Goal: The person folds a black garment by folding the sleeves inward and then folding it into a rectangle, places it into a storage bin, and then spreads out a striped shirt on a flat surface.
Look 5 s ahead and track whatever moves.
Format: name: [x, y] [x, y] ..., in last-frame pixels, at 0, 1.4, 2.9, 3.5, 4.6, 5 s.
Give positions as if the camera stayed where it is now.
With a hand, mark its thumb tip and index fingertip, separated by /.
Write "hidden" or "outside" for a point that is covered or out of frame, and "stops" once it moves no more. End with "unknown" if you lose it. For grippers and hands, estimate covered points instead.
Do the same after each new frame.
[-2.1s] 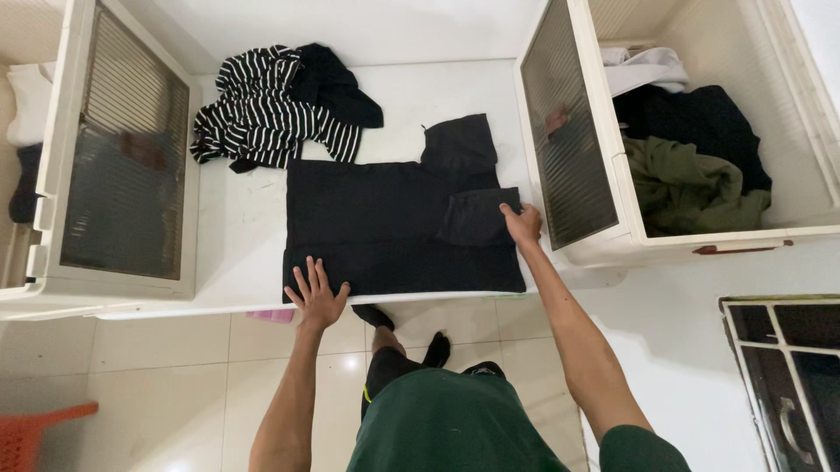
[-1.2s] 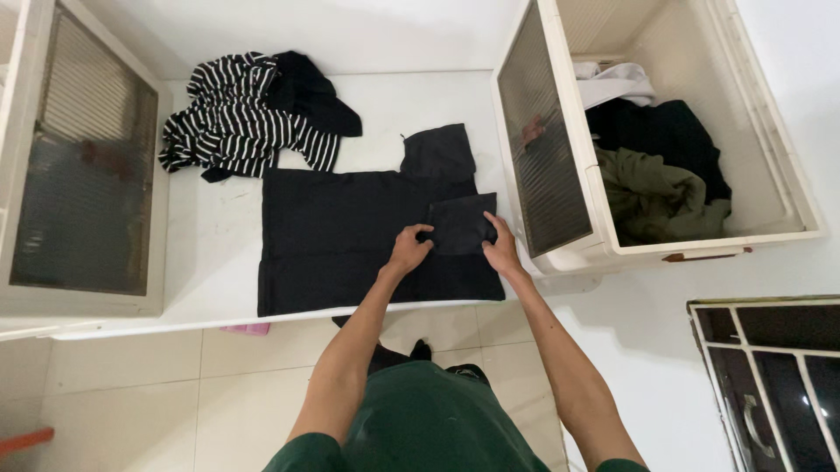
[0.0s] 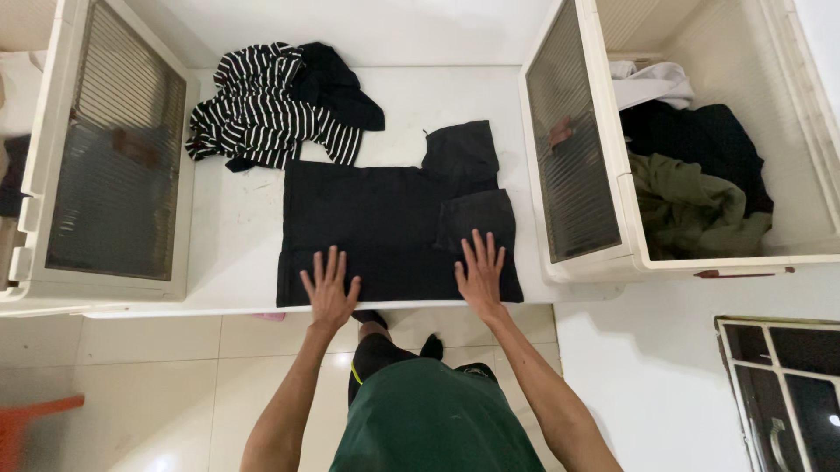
left hand: [358, 279]/[342, 252] [325, 292]/[308, 269] [430, 254]/[437, 256] [449, 287]/[440, 272] [443, 287]/[448, 261] [441, 292]/[444, 257]
right hand: [458, 263]/[464, 241] [466, 279]/[477, 252] [520, 247]/[499, 255] [502, 240]/[493, 241] [498, 283]/[502, 253] [506, 287]/[503, 254]

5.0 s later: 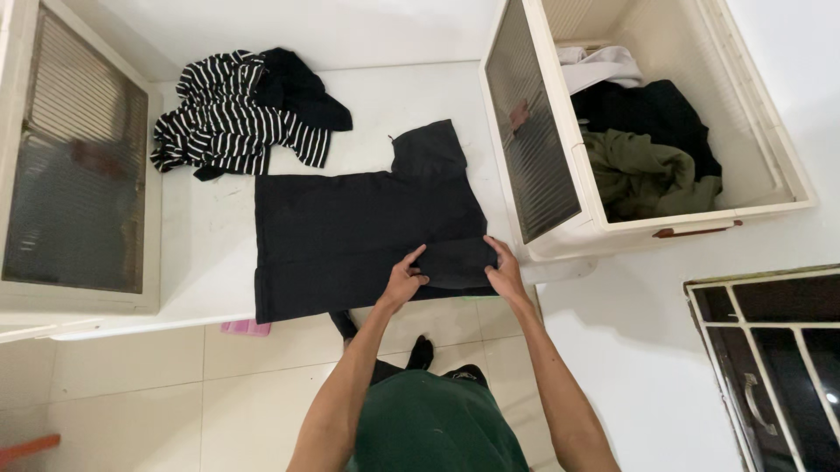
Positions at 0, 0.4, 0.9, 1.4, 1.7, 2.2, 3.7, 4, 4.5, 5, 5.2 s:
left hand: [426, 280]/[426, 245] [425, 275]/[420, 249] [430, 282]/[424, 249] [430, 279]/[425, 247] [429, 277]/[424, 247] [427, 278]/[425, 247] [426, 280]/[421, 251] [368, 290]/[364, 266] [319, 297]/[293, 275] stops
right hand: [490, 270]/[483, 237] [488, 268]/[486, 237] [483, 270]/[484, 237] [485, 263]/[487, 235] [486, 261]/[487, 236] [486, 261]/[484, 234] [439, 280]/[445, 250] [437, 282]/[454, 247] [440, 283]/[457, 248] stops

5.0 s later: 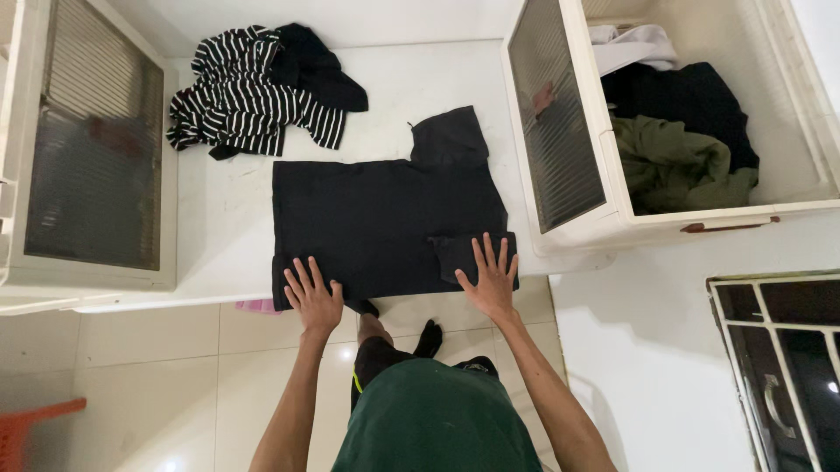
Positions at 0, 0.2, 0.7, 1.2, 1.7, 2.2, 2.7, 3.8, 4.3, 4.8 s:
black T-shirt: [391, 228] [393, 227] [391, 232] [388, 223] [389, 220] [387, 217] [387, 217] [391, 219] [393, 244] [390, 247]
left hand: [334, 283]/[309, 259] [335, 282]/[311, 258] [378, 272]/[367, 247] [303, 250]/[295, 234] [295, 221]/[282, 206] [346, 212]/[343, 185] [285, 190]/[277, 179] [278, 172]/[278, 169] [285, 233]/[282, 230] [285, 247]/[272, 229]
right hand: [457, 273]/[475, 240] [461, 274]/[478, 242] [418, 249]/[418, 231] [465, 216]/[469, 202] [471, 192]/[479, 186] [414, 205]/[412, 179] [475, 169]/[481, 157] [486, 140]/[484, 142] [495, 209]/[495, 212] [491, 219]/[494, 228]

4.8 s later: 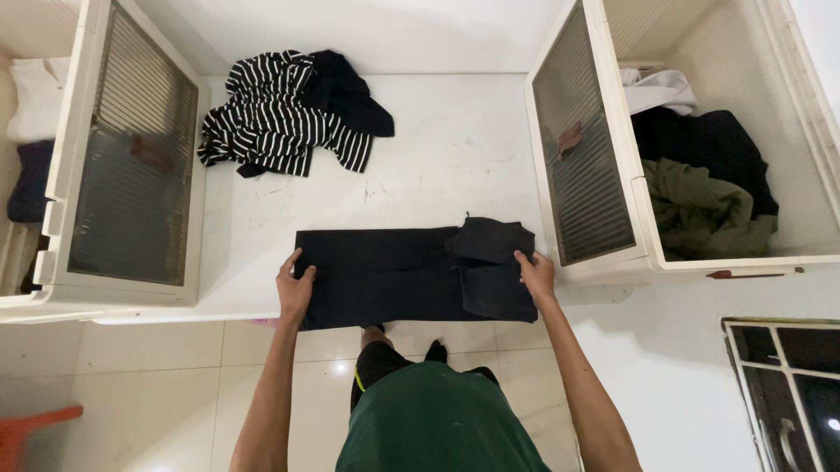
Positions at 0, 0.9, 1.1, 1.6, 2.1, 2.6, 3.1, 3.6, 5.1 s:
black T-shirt: [415, 274] [413, 276] [413, 276] [416, 277] [416, 273] [420, 274] [414, 268] [414, 271] [395, 257]
left hand: [312, 269]/[299, 250] [381, 305]/[361, 272] [381, 305]/[362, 273] [381, 305]/[363, 275] [381, 303]/[361, 272] [398, 277]/[382, 252] [345, 254]/[330, 231] [403, 285]/[388, 257] [377, 269]/[362, 242]
right hand: [516, 251]/[517, 259] [521, 274]/[506, 274] [535, 291]/[522, 292] [470, 282]/[469, 272] [452, 262]/[451, 244] [468, 250]/[480, 228] [489, 244]/[496, 222] [496, 247]/[508, 222] [482, 269]/[494, 244]

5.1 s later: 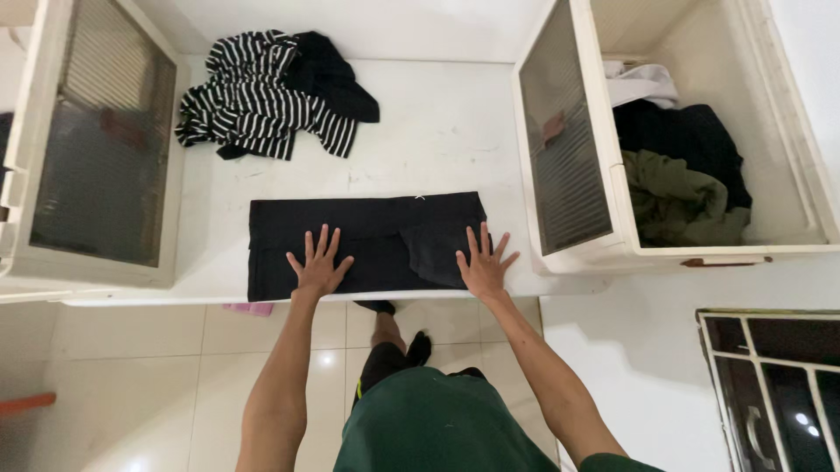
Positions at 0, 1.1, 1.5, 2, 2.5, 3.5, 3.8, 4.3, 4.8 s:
left hand: [351, 258]/[336, 230] [404, 262]/[404, 262] [398, 270]/[400, 270] [371, 261]/[369, 255] [307, 241]/[309, 242] [289, 233]/[293, 241] [298, 222]/[292, 226] [301, 226]/[280, 202] [361, 245]/[358, 228]
right hand: [457, 257]/[469, 233] [477, 263]/[480, 264] [472, 264]/[474, 266] [481, 259]/[482, 259] [462, 217]/[468, 211] [460, 219]/[460, 196] [439, 209]/[444, 192] [431, 211]/[440, 190] [447, 227]/[452, 212]

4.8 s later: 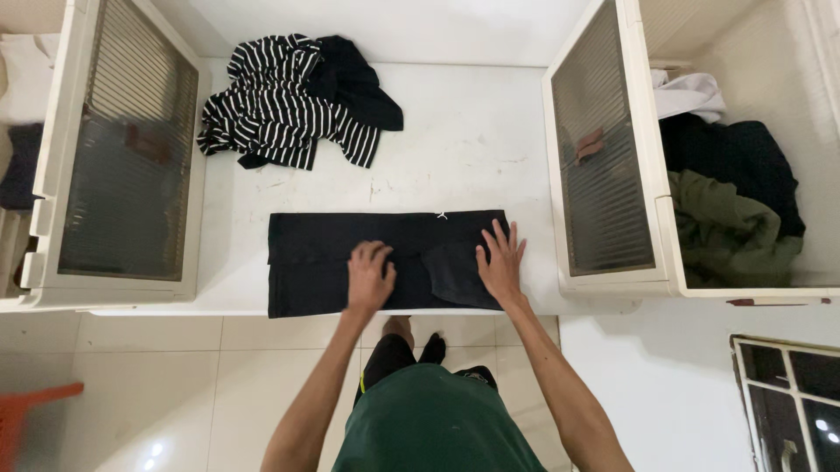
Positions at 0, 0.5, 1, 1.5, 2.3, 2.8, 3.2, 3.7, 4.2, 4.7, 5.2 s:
left hand: [390, 266]/[388, 249] [430, 304]/[440, 285] [435, 298]/[438, 289] [433, 282]/[432, 284] [433, 285]/[433, 288] [441, 261]/[436, 261] [434, 221]/[431, 221] [429, 239]/[439, 226] [431, 251]/[443, 225] [427, 249]/[442, 223] [441, 253]/[440, 232]
right hand: [479, 249]/[484, 234] [463, 300]/[461, 290] [463, 299]/[461, 293] [452, 309]/[457, 292] [513, 292]/[504, 285] [507, 289]/[500, 275] [507, 226]/[501, 226] [501, 236]/[504, 212] [493, 247]/[500, 216] [493, 249]/[503, 218] [491, 250]/[499, 231]

